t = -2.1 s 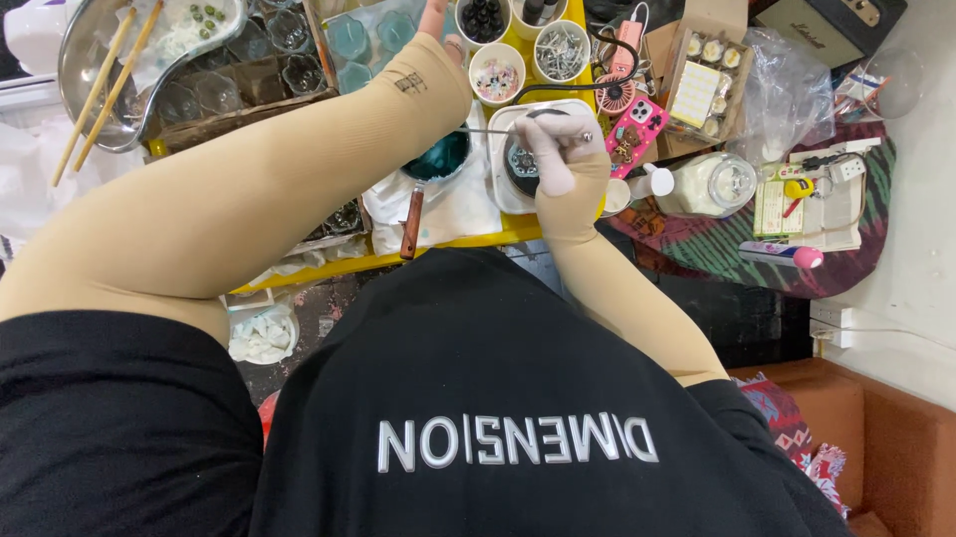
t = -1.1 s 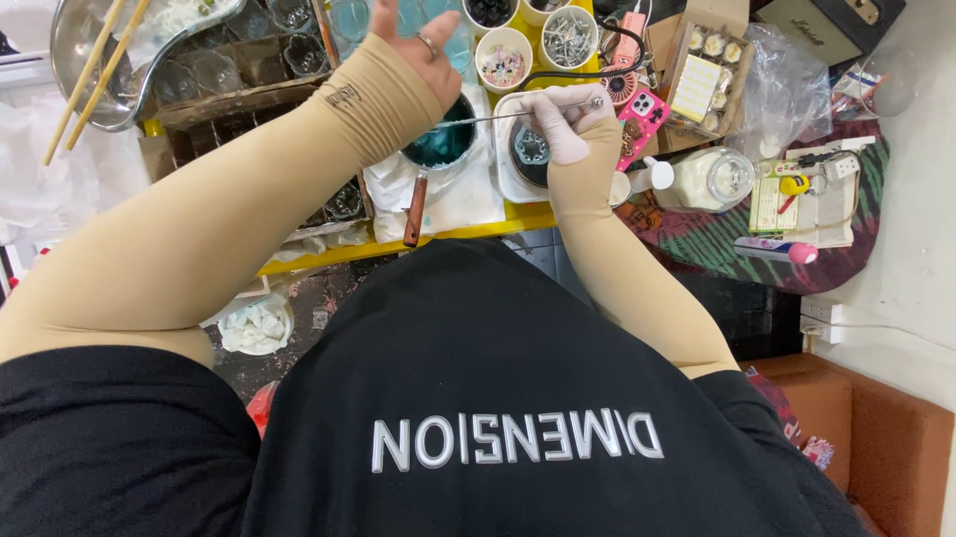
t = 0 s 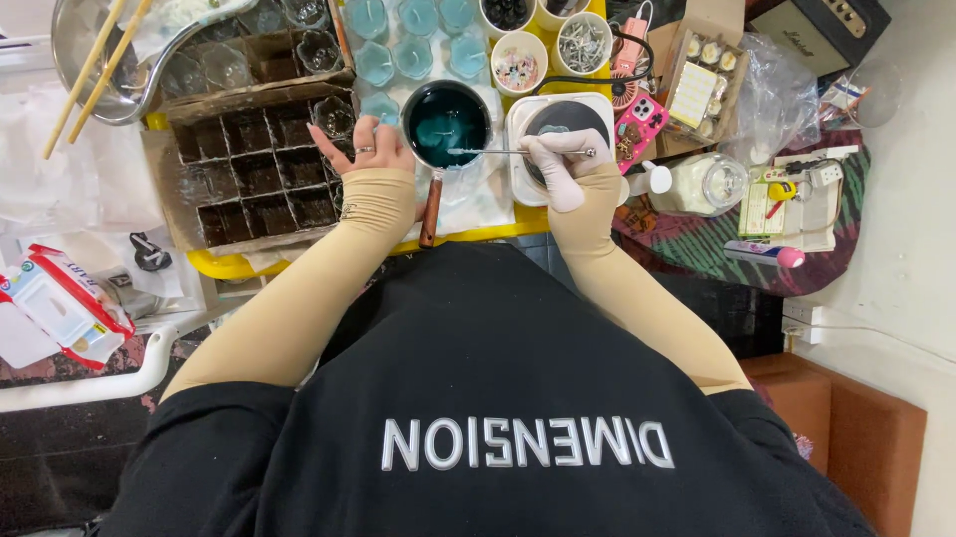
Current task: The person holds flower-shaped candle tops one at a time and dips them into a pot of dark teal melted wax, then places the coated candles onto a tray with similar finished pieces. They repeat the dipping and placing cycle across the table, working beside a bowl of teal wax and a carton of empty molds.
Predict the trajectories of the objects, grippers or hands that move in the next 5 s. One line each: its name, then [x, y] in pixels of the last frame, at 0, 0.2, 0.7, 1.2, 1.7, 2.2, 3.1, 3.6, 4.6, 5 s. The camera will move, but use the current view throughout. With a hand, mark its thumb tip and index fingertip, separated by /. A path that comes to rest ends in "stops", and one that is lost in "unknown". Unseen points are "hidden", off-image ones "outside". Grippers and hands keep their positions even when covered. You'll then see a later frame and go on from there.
thin metal stirring rod: [517, 152] [516, 152] [492, 170] [487, 186] [489, 193] [492, 193] [516, 227] [510, 218] [529, 153] [510, 176]
flower-shaped glass cup with wax residue: hidden hidden [404, 173] [585, 99] [588, 133] [591, 129] hidden hidden [579, 129] [579, 129]
flower-shaped glass cup with blue wax: hidden hidden [596, 172] [596, 172] [596, 172] [596, 172] [596, 172] [604, 157] [422, 152] [435, 163]
left hand: [427, 207]/[397, 162] [420, 210]/[390, 161] [396, 211]/[387, 155] [557, 121]/[590, 78] [555, 151]/[595, 123] [591, 152]/[618, 117] [553, 183]/[593, 141] [575, 179]/[600, 135] [435, 186]/[415, 122] [439, 194]/[427, 127]
right hand: [534, 147]/[548, 147] [533, 149]/[548, 146] [526, 207]/[518, 204] [505, 226]/[494, 218] [512, 232]/[497, 221] [509, 230]/[500, 222] [508, 229]/[498, 224] [510, 228]/[502, 222] [554, 166]/[560, 165] [545, 189]/[547, 190]

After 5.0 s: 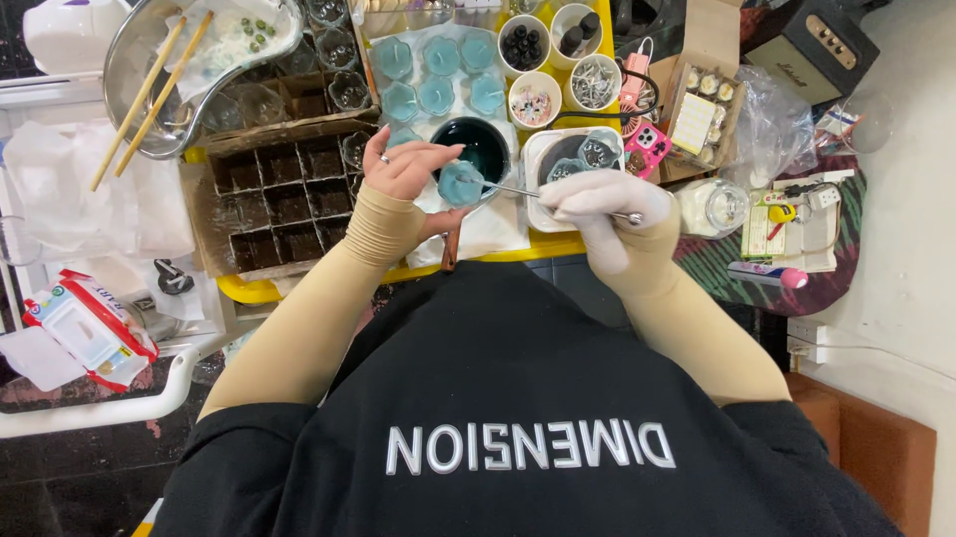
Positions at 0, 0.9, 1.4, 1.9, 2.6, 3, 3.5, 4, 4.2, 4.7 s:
thin metal stirring rod: [538, 195] [511, 180] [466, 200] [448, 192] [414, 194] [420, 198] [432, 209] [515, 178] [526, 175] [525, 171]
flower-shaped glass cup with blue wax: [460, 183] [462, 187] [430, 183] [406, 182] [393, 193] [396, 194] [405, 195] [439, 171] [452, 162] [461, 158]
left hand: [461, 213]/[453, 150] [462, 217]/[464, 152] [435, 211]/[428, 148] [420, 206]/[388, 153] [407, 220]/[386, 176] [413, 223]/[389, 183] [418, 221]/[396, 185] [448, 197]/[436, 151] [451, 186]/[441, 141] [451, 184]/[446, 138]
right hand: [571, 207]/[574, 208] [525, 182]/[529, 180] [488, 214]/[484, 210] [472, 202]/[465, 195] [435, 200]/[429, 193] [440, 203]/[433, 197] [448, 216]/[445, 209] [533, 183]/[540, 180] [541, 179]/[549, 177] [540, 177]/[545, 171]

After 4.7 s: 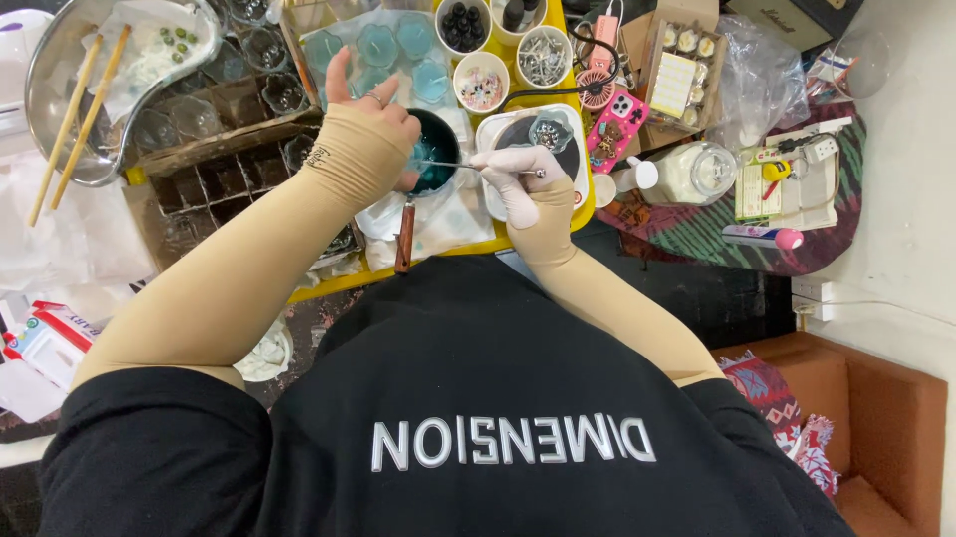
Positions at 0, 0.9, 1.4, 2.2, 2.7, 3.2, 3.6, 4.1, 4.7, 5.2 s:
thin metal stirring rod: [475, 167] [499, 154] [509, 147] [506, 131] [506, 128] [499, 134] [477, 150] [478, 170] [474, 165] [469, 160]
left hand: [410, 183]/[397, 136] [419, 131]/[410, 130] [429, 126]/[418, 121] [375, 146]/[387, 129] [380, 158]/[385, 124] [392, 124]/[398, 115] [384, 125]/[381, 126] [376, 152]/[379, 121] [375, 153]/[379, 139] [389, 136]/[382, 132]
right hand: [491, 171]/[496, 165] [515, 154]/[527, 152] [533, 145]/[543, 143] [536, 123]/[544, 125] [549, 122]/[555, 126] [534, 125]/[546, 126] [505, 151]/[506, 152] [518, 180]/[525, 178] [497, 171]/[500, 169] [496, 167]/[502, 165]

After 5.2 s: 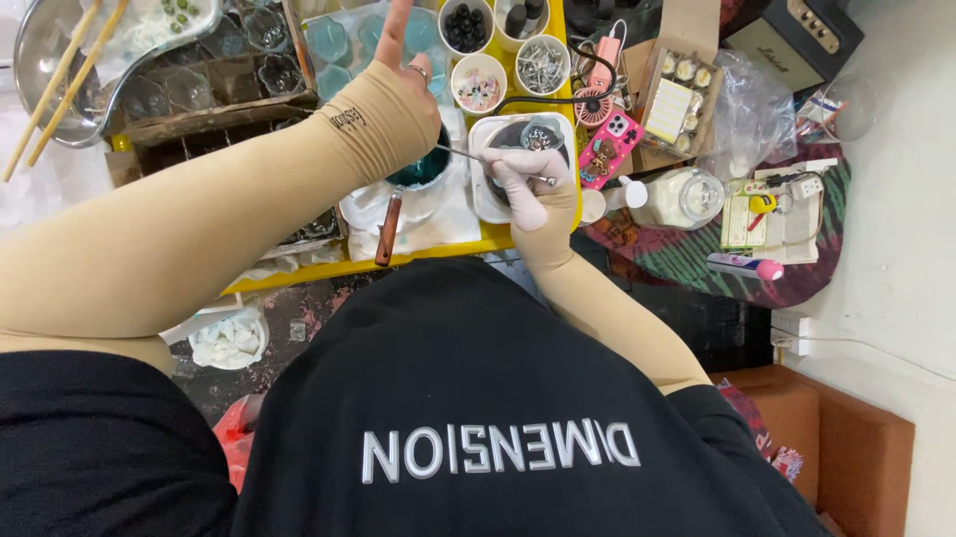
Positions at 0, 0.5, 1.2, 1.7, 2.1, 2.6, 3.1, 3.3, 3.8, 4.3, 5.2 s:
thin metal stirring rod: [475, 158] [464, 167] [462, 159] [482, 177] [467, 181] [465, 182] [450, 238] [462, 257] [470, 250] stops
flower-shaped glass cup with blue wax: hidden hidden hidden [356, 184] [342, 190] [325, 197] [472, 162] [574, 182] [559, 178] [547, 185] [547, 185]
flower-shaped glass cup with wax residue: [513, 162] [513, 162] [513, 162] [513, 162] [513, 162] [513, 162] [513, 162] [513, 162] [513, 162] [513, 162] [496, 152]
left hand: [395, 127]/[388, 122] [396, 127]/[390, 122] [377, 141]/[375, 131] [377, 209]/[340, 179] [390, 229]/[355, 197] [345, 220]/[317, 190] [470, 200]/[467, 134] [545, 206]/[579, 160] [539, 201]/[561, 164] [519, 203]/[543, 126] [485, 183]/[489, 131]
right hand: [502, 168]/[508, 166] [483, 180]/[486, 177] [479, 173]/[478, 170] [505, 187]/[506, 179] [494, 192]/[496, 188] [493, 195]/[496, 189] [465, 258]/[450, 251] [457, 259]/[449, 251] [468, 255]/[453, 245] stops

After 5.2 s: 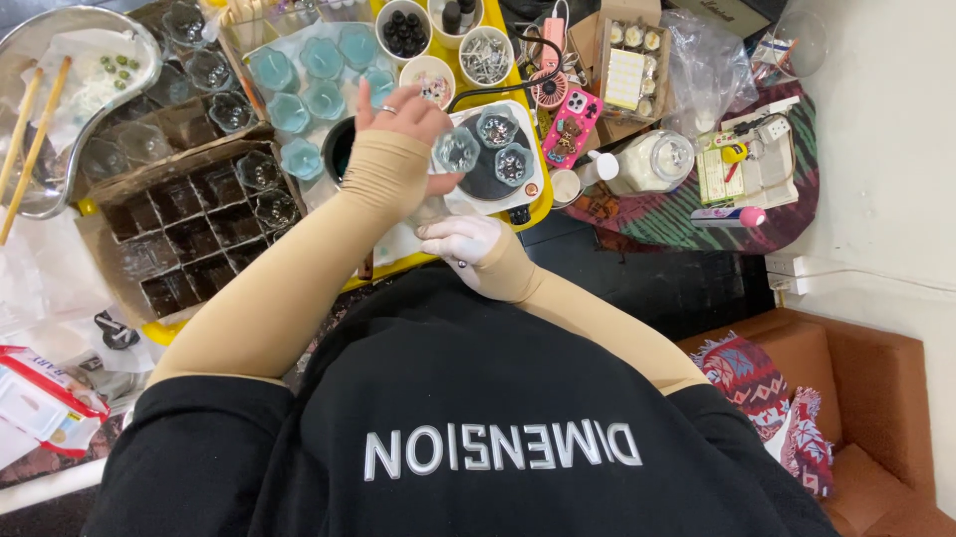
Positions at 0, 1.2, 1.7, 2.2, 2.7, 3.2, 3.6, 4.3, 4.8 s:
thin metal stirring rod: [445, 249] [315, 258] [341, 273] [324, 277] [311, 270] [315, 272] [331, 258] [198, 248] [243, 245]
flower-shaped glass cup with wax residue: [456, 151] [319, 187] [314, 191] [300, 197] [299, 203] [283, 229] [314, 269] [275, 305] [268, 308]
left hand: [451, 183]/[445, 132] [337, 200]/[283, 184] [335, 216]/[281, 188] [323, 225]/[267, 192] [318, 230]/[268, 196] [302, 251]/[253, 207] [298, 303]/[320, 248] [237, 340]/[301, 298] [228, 341]/[292, 300]
right hand: [442, 250]/[427, 247] [360, 318]/[339, 316] [389, 311]/[362, 307] [368, 317]/[341, 323] [363, 292]/[332, 304] [369, 286]/[355, 294] [372, 230]/[396, 208] [214, 199]/[194, 119] [261, 195]/[260, 150]

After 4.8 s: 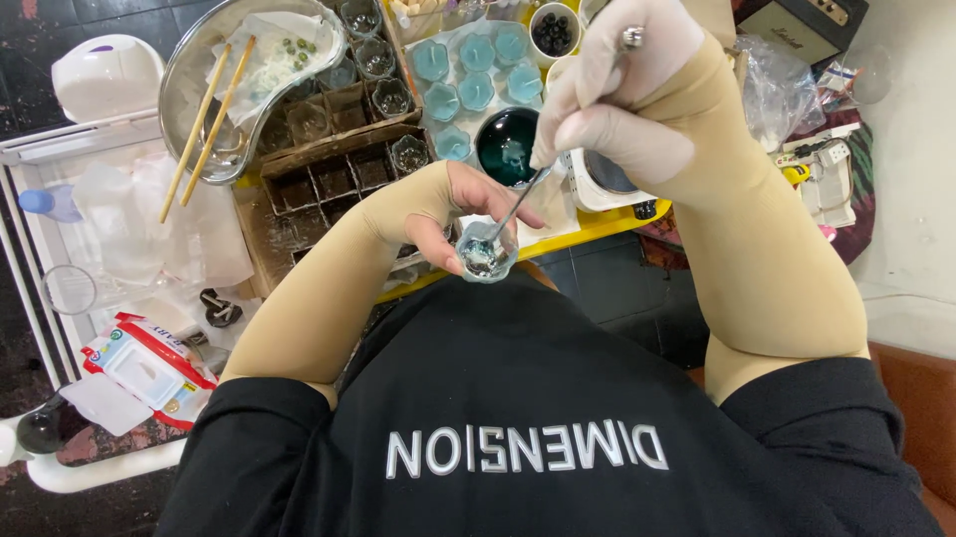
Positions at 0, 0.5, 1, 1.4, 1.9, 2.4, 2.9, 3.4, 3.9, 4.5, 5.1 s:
thin metal stirring rod: [538, 175] [549, 180] [552, 183] [564, 191] [564, 187] [560, 201] [577, 220] [587, 221] [595, 211] [553, 247] [577, 239]
flower-shaped glass cup with wax residue: [485, 251] [486, 251] [491, 255] [490, 256] [490, 260] [490, 258] [493, 238] [497, 234] [497, 212] [500, 191] [500, 182]
left hand: [459, 275]/[500, 247] [461, 272]/[497, 245] [465, 280]/[507, 248] [462, 282]/[505, 250] [464, 284]/[508, 252] [465, 283]/[506, 249] [477, 270]/[496, 211] [484, 265]/[497, 210] [493, 241]/[491, 188] [505, 215]/[492, 167] [511, 208]/[491, 163]
right hand: [562, 131]/[604, 84] [576, 143]/[628, 102] [583, 148]/[634, 95] [599, 160]/[653, 110] [592, 149]/[645, 99] [580, 174]/[635, 124] [618, 217]/[659, 232] [631, 221]/[670, 239] [638, 215]/[692, 212] [570, 317]/[623, 302] [604, 293]/[660, 293]

